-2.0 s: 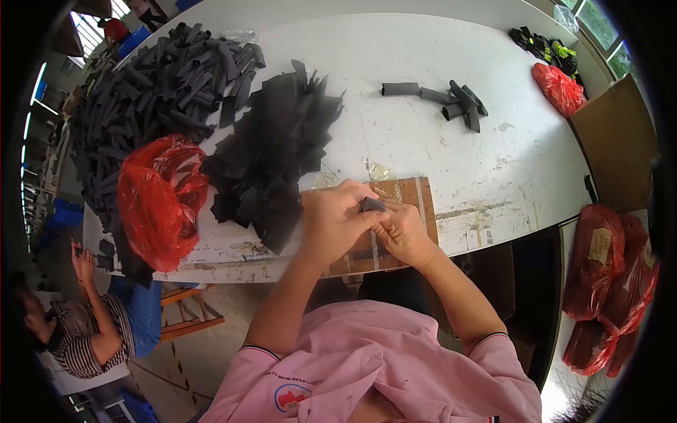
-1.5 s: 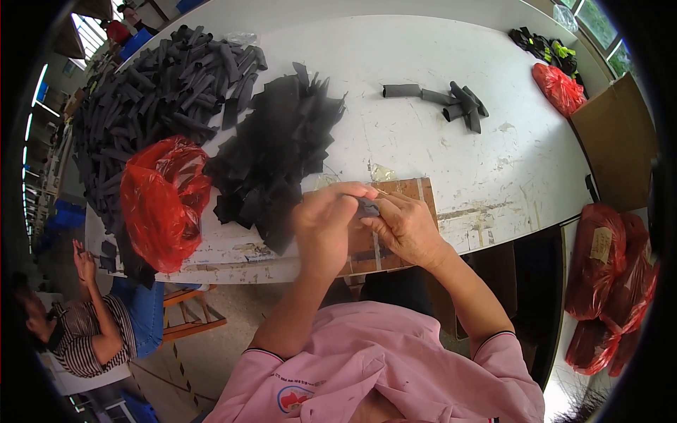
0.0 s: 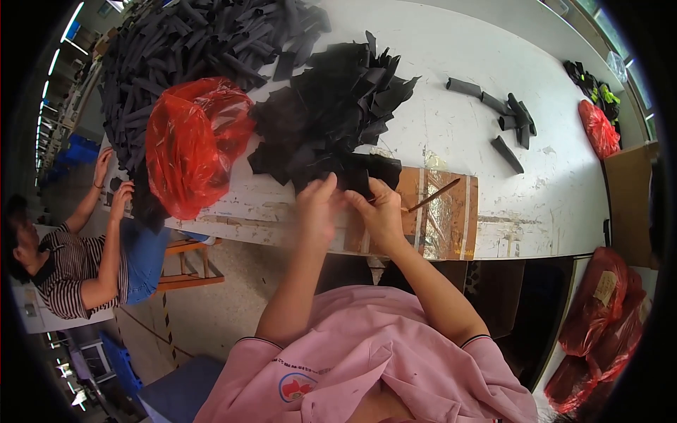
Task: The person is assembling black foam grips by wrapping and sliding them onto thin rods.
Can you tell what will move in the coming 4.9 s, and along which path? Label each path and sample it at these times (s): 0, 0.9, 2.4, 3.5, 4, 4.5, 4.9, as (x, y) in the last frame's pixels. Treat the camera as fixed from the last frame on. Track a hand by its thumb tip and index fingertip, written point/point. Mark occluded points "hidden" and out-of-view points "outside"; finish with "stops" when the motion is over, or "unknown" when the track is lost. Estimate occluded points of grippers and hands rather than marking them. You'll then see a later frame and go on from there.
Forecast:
dark grey fabric sleeve: (357, 178) (359, 196) (380, 224) (444, 250) (427, 152) (438, 198) (414, 167)
left hand: (332, 175)/(334, 181) (356, 208)/(348, 209) (370, 225)/(367, 206) (433, 234)/(440, 218) (405, 141)/(412, 133) (428, 201)/(429, 177) (386, 168)/(402, 153)
right hand: (351, 192)/(357, 187) (364, 217)/(374, 210) (388, 219)/(389, 225) (456, 223)/(459, 232) (441, 150)/(439, 173) (435, 181)/(425, 190) (422, 165)/(422, 183)

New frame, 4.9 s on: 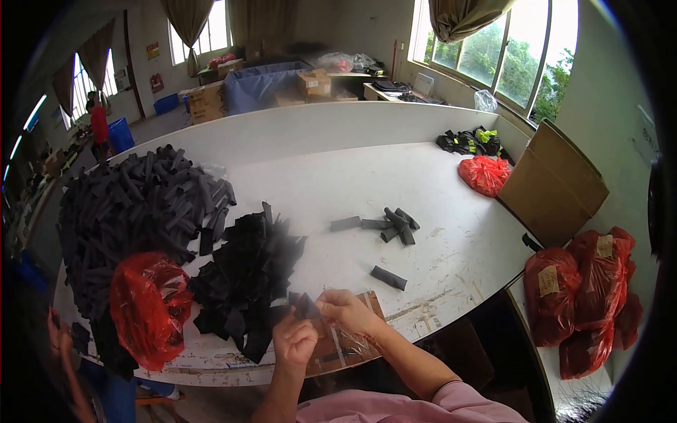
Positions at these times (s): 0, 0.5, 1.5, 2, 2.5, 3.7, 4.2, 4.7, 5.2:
dark grey fabric sleeve: (307, 307) (329, 315) (340, 326) (341, 331) (317, 327) (420, 251) stops
dark grey fabric sleeve: hidden hidden hidden hidden hidden (296, 334) (312, 343) (315, 349) (308, 342)
left hand: (292, 312)/(299, 299) (324, 319)/(323, 315) (345, 323)/(341, 319) (334, 324)/(338, 315) (294, 316)/(301, 312) (296, 343)/(295, 339) (306, 359)/(311, 360) (313, 354)/(311, 354) (317, 359)/(315, 358)
right hand: (316, 302)/(321, 314) (333, 306)/(329, 313) (330, 332)/(330, 330) (328, 336)/(330, 330) (327, 334)/(335, 328) (302, 344)/(302, 334) (318, 350)/(321, 347) (332, 359)/(329, 352) (319, 362)/(317, 349)

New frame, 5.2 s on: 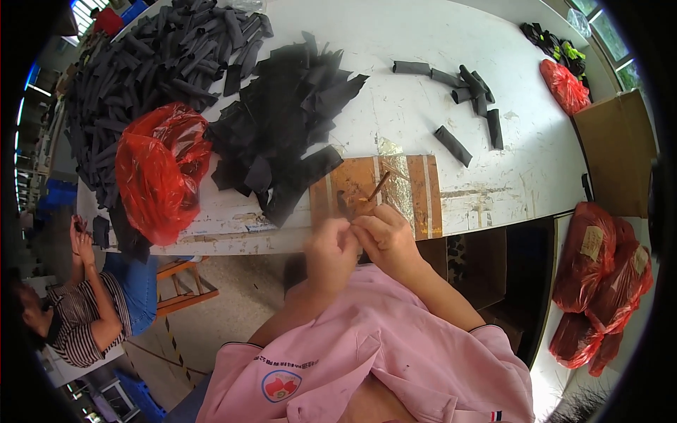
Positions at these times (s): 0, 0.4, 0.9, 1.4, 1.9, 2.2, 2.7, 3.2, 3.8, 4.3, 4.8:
dark grey fabric sleeve: (347, 207) (355, 217) (367, 243) (377, 197) (356, 157) (367, 181) (353, 172) (377, 177) (385, 176) (363, 180) (455, 115)
left hand: (354, 231)/(351, 229) (349, 234)/(347, 219) (355, 252)/(369, 227) (356, 187)/(364, 176) (337, 157)/(344, 144) (367, 184)/(370, 170) (343, 175)/(352, 158) (375, 180)/(377, 158) (389, 189)/(385, 180) (349, 169)/(358, 164) (316, 160)/(308, 156)
right hand: (356, 237)/(358, 219) (362, 221)/(361, 226) (377, 216)/(375, 222) (392, 176)/(394, 185) (369, 152)/(375, 174) (383, 170)/(382, 185) (377, 167)/(376, 185) (412, 169)/(401, 167) (377, 196)/(382, 197) (368, 196)/(386, 196) (383, 211)/(393, 223)

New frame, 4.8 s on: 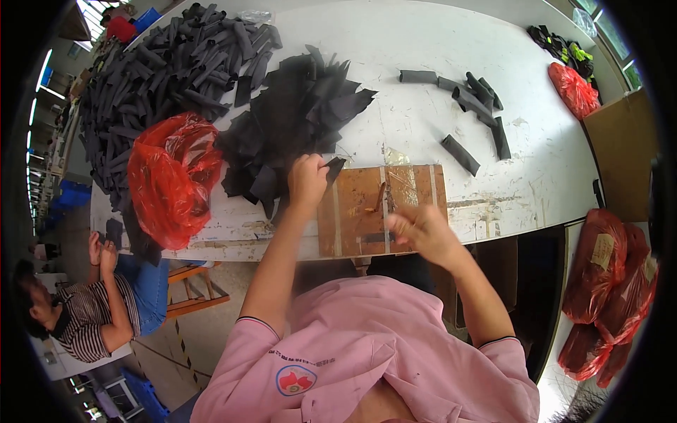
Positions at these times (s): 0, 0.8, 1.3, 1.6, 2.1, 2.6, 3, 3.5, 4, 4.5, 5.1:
dark grey fabric sleeve: (332, 169) (374, 225) (376, 224) (371, 233) (345, 198) (373, 211) (379, 233) (378, 196) (369, 201) (388, 197) (387, 201)
left hand: (326, 168)/(318, 164) (350, 227)/(346, 222) (349, 234)/(355, 234) (358, 232)/(359, 230) (352, 214)/(348, 208) (356, 220)/(354, 206) (377, 236)/(376, 212) (362, 176)/(379, 165) (356, 177)/(371, 158) (374, 185)/(374, 167) (412, 207)/(406, 200)
right hand: (387, 218)/(398, 231) (368, 231)/(373, 223) (379, 242)/(377, 227) (366, 252)/(370, 232) (371, 223)/(371, 217) (371, 222)/(370, 227) (390, 221)/(390, 222) (396, 161)/(400, 183) (378, 166)/(382, 187) (390, 174)/(390, 191) (385, 206)/(390, 199)

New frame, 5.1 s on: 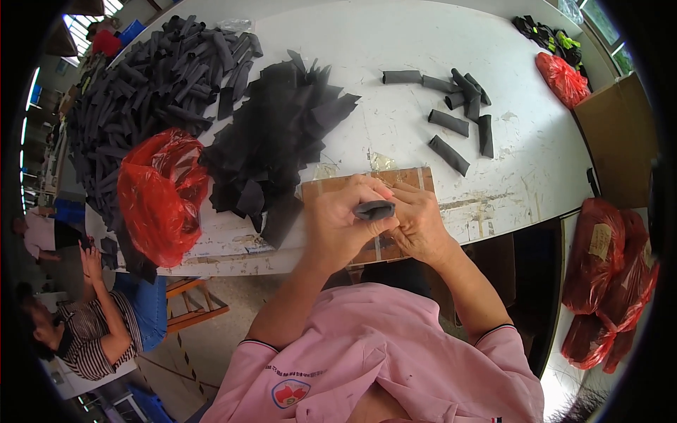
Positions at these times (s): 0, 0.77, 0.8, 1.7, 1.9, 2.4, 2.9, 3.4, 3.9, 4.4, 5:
dark grey fabric sleeve: (373, 210) (355, 206) (356, 208) (450, 102) stops
dark grey fabric sleeve: hidden hidden hidden (333, 119) (350, 150) (340, 224) (352, 219) (350, 220) (331, 235) (327, 219) (348, 232)
left hand: (397, 220)/(390, 213) (335, 206)/(348, 197) (329, 204)/(342, 196) (328, 131)/(319, 125) (322, 159)/(316, 159) (312, 256)/(308, 256) (326, 247)/(328, 240) (327, 247)/(326, 242) (323, 245)/(325, 244) (350, 249)/(345, 234) (337, 256)/(334, 238)
right hand: (370, 218)/(375, 210) (366, 223)/(380, 215) (364, 223)/(379, 216) (424, 185)/(410, 202) (370, 256)/(371, 264) (325, 237)/(320, 241) (342, 228)/(336, 238) (340, 228)/(334, 247) (340, 244)/(338, 236) (360, 237)/(359, 228) (355, 244)/(356, 241)

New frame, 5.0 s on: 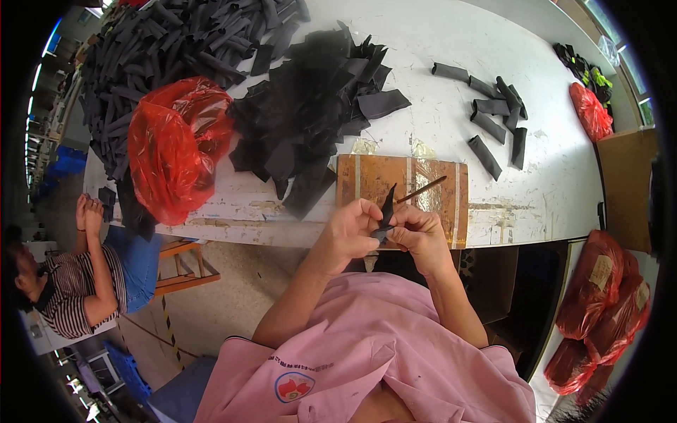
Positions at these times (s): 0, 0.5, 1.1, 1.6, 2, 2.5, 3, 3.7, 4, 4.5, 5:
dark grey fabric sleeve: (386, 214) (401, 252) (434, 206) (410, 149) (429, 192) (399, 176) (403, 169) (416, 186) (397, 178) (514, 80) (494, 103)
dark grey fabric sleeve: hidden hidden hidden hidden hidden hidden hidden hidden hidden (355, 75) (374, 169)
left hand: (372, 237)/(372, 218) (392, 248)/(401, 220) (426, 208)/(430, 187) (402, 145)/(411, 133) (426, 187)/(422, 169) (384, 167)/(396, 159) (399, 174)/(403, 162) (446, 191)/(443, 181) (380, 164)/(398, 163) (377, 108)/(369, 90) (372, 178)/(364, 174)
right hand: (390, 228)/(391, 224) (410, 224)/(408, 226) (450, 186)/(452, 197) (432, 150)/(433, 170) (431, 170)/(426, 183) (412, 168)/(413, 185) (427, 195)/(440, 185) (413, 200)/(420, 198) (413, 197)/(433, 197) (512, 94)/(481, 112) (380, 226)/(373, 225)

